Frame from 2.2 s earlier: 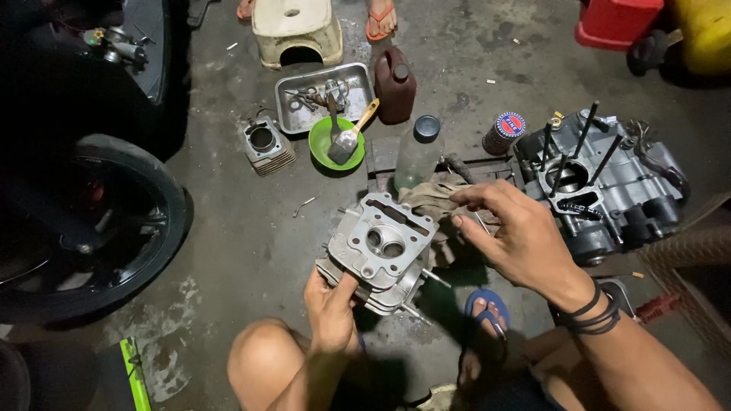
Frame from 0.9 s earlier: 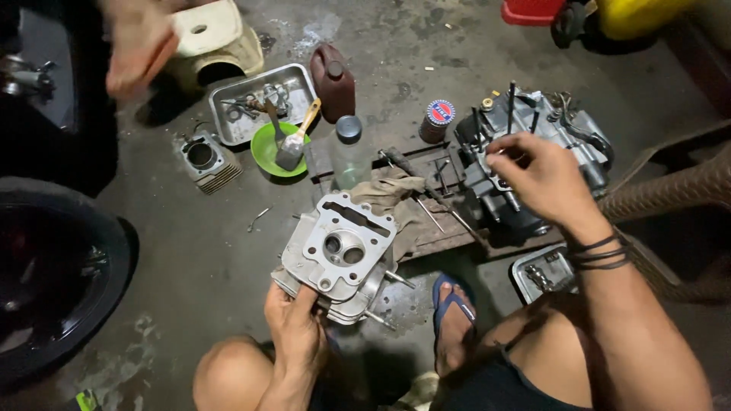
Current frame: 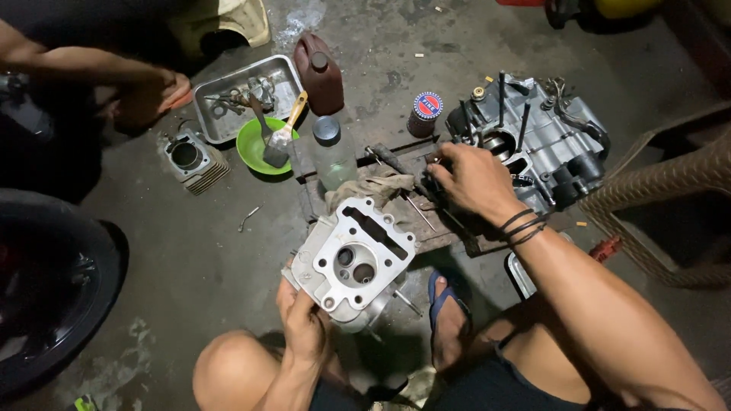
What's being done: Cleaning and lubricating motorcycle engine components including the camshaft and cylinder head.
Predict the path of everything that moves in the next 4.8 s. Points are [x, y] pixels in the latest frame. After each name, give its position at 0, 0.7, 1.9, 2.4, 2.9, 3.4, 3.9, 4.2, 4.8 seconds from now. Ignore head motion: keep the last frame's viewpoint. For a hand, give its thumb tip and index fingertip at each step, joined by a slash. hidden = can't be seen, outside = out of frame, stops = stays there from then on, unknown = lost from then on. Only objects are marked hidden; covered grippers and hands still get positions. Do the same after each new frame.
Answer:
silver cylinder head: [349, 263] [351, 262] [361, 278] [360, 280] [359, 284] [353, 277] [355, 278] [349, 270] [354, 270]
larger steel engine valve: [434, 174] [455, 187] [413, 282] [397, 292] [398, 290] [383, 291] [380, 293] [371, 283] [373, 285]
left hand: [314, 282]/[315, 256] [314, 280]/[317, 259] [334, 297]/[333, 259] [335, 309]/[337, 260] [345, 307]/[341, 259] [327, 303]/[331, 263] [332, 301]/[332, 263] [320, 293]/[317, 259] [324, 298]/[321, 262]
right hand: [435, 168]/[444, 163] [454, 151]/[437, 150] [438, 289]/[421, 268] [407, 304]/[414, 297] [406, 304]/[415, 296] [403, 331]/[400, 304] [401, 316]/[394, 304] [399, 332]/[383, 291] [446, 208]/[458, 176]

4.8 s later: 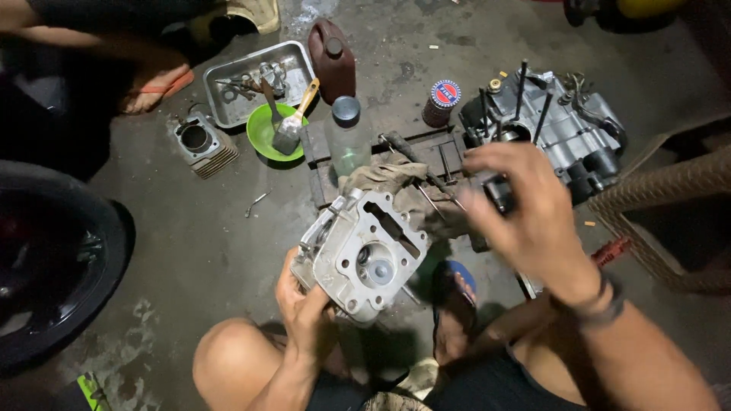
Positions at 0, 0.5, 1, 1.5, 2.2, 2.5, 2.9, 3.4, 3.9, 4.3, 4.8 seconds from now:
silver cylinder head: [361, 256] [359, 253] [363, 254] [359, 256] [363, 256] [367, 256] [375, 272] [378, 268] [381, 261] [393, 251] [442, 235]
larger steel engine valve: [380, 272] [377, 264] [380, 266] [375, 270] [380, 272] [385, 276] [398, 296] hidden hidden hidden hidden
smaller dark engine valve: [445, 166] [449, 160] [391, 261] [384, 264] [389, 264] [391, 265] [392, 277] hidden hidden hidden hidden
left hand: [331, 282]/[328, 246] [329, 273]/[321, 245] [331, 270]/[332, 238] [328, 270]/[331, 235] [332, 270]/[334, 238] [341, 276]/[339, 243] [349, 288]/[352, 248] [386, 302]/[352, 255] [399, 283]/[410, 271] [415, 291]/[427, 275] [407, 288]/[369, 225]
right hand: [460, 194]/[474, 161] [461, 174]/[456, 171] [438, 277]/[421, 271] [413, 274]/[397, 268] [423, 274]/[406, 270] [419, 275]/[405, 270] [398, 277]/[383, 216] [416, 280]/[403, 185] [411, 242]/[400, 219] [425, 242]/[419, 204] [487, 223]/[479, 171]

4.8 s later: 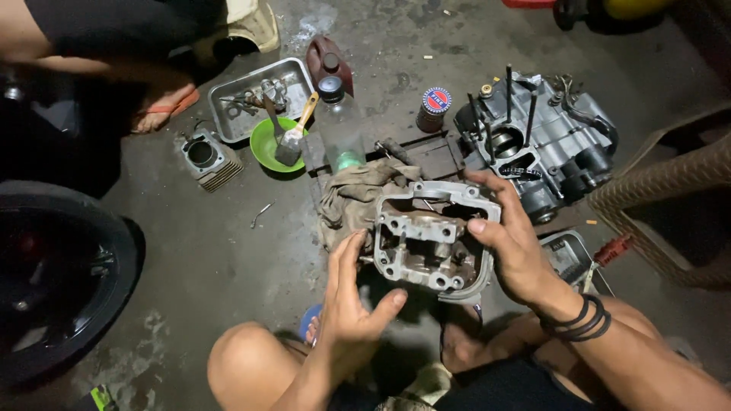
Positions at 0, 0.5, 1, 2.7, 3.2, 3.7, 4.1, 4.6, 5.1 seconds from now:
silver cylinder head: [434, 240] [434, 256] [436, 254] [431, 176] [416, 196] [444, 198] [445, 186] [406, 209] [383, 224]
left hand: [401, 293]/[364, 233] [427, 309]/[364, 234] [424, 314]/[372, 234] unknown
right hand: [476, 227]/[468, 177] [493, 246]/[467, 192] [532, 234]/[467, 196] [493, 143]/[461, 131] [457, 175]/[459, 154] [499, 143]/[508, 110] [501, 166]/[485, 147] [458, 182]/[437, 159] [429, 210]/[415, 171]

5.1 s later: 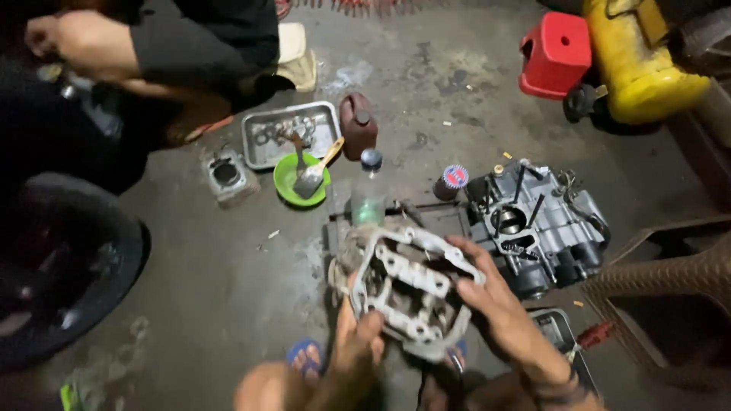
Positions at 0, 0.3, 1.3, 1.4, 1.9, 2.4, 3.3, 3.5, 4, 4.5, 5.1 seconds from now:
silver cylinder head: [413, 291] [386, 277] [366, 278] [366, 281] [369, 289] [376, 294] [300, 277] [314, 276] [339, 284] [357, 306] [369, 314]
left hand: [378, 321]/[377, 263] [362, 291]/[355, 256] [338, 299]/[331, 259] [338, 303]/[332, 260] [351, 326]/[325, 268] [357, 328]/[337, 267] [278, 310]/[263, 266] [300, 319]/[263, 268] [339, 339]/[271, 276] [326, 371]/[301, 271] [334, 381]/[307, 267]
right hand: [460, 286]/[448, 242] [427, 259]/[416, 241] [402, 260]/[388, 234] [403, 263]/[390, 231] [407, 279]/[389, 233] [418, 289]/[407, 232] [383, 276]/[385, 246] [397, 278]/[387, 239] [403, 270]/[383, 236] [412, 270]/[381, 276] [430, 288]/[385, 291]

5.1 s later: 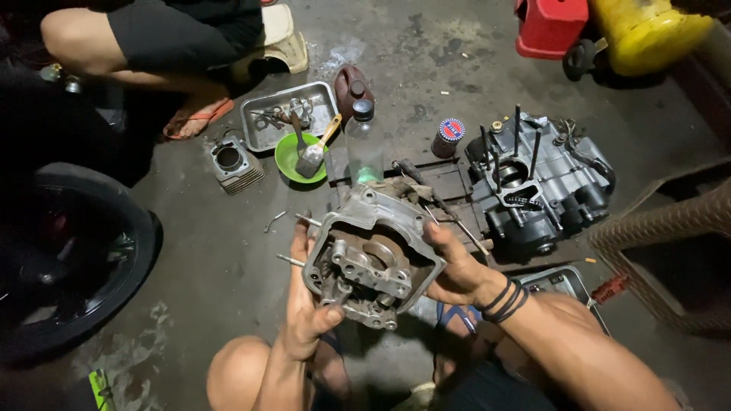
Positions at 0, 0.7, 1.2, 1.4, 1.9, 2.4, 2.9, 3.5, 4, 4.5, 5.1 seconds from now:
silver cylinder head: [371, 258] [392, 250] [377, 260] [373, 264] [373, 253] [396, 231] [399, 236] [367, 244] [381, 259] [372, 254] [374, 253]
left hand: [339, 315]/[307, 220] [378, 310]/[384, 251] [379, 308]/[341, 234] [376, 307]/[320, 229] [389, 295]/[314, 226] [370, 289]/[301, 222] [417, 320]/[338, 221] [383, 307]/[302, 228] [402, 311]/[315, 270] [390, 306]/[308, 251] [397, 307]/[321, 253]
right hand: [429, 229]/[387, 239] [427, 276]/[417, 215] [398, 318]/[388, 231] [416, 327]/[390, 215] [396, 271]/[386, 214] [459, 194]/[406, 175] [470, 195]/[415, 175] [451, 238]/[418, 222] [460, 234]/[401, 207] [428, 234]/[412, 243] [429, 232]/[422, 261]

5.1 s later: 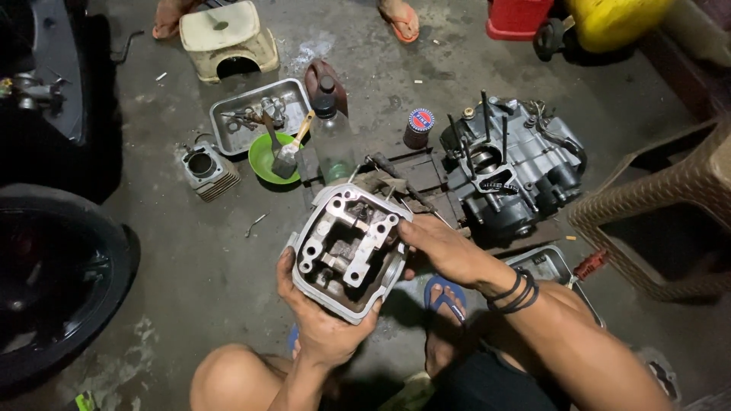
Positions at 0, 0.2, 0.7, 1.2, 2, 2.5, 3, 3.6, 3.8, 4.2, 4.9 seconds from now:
silver cylinder head: [348, 251] [354, 247] [370, 241] [569, 212] outside [704, 314] [676, 323] [518, 321] [489, 315] [491, 314] [505, 303]
left hand: [376, 303]/[293, 256] [375, 302]/[291, 247] [391, 308]/[303, 248] [392, 282]/[386, 245] [424, 277]/[432, 233] [427, 294]/[433, 249] [406, 258]/[411, 243] [450, 291]/[445, 291] [484, 290]/[482, 281] [485, 316]/[479, 294] [481, 290]/[472, 293]
right hand: [402, 225]/[399, 255] [409, 225]/[412, 252] [429, 218]/[425, 243] [649, 254]/[619, 226] outside outside/[692, 346] [711, 374]/[657, 346] [527, 354]/[526, 343] [500, 336]/[495, 339] [492, 337]/[488, 339] [537, 330]/[535, 323]

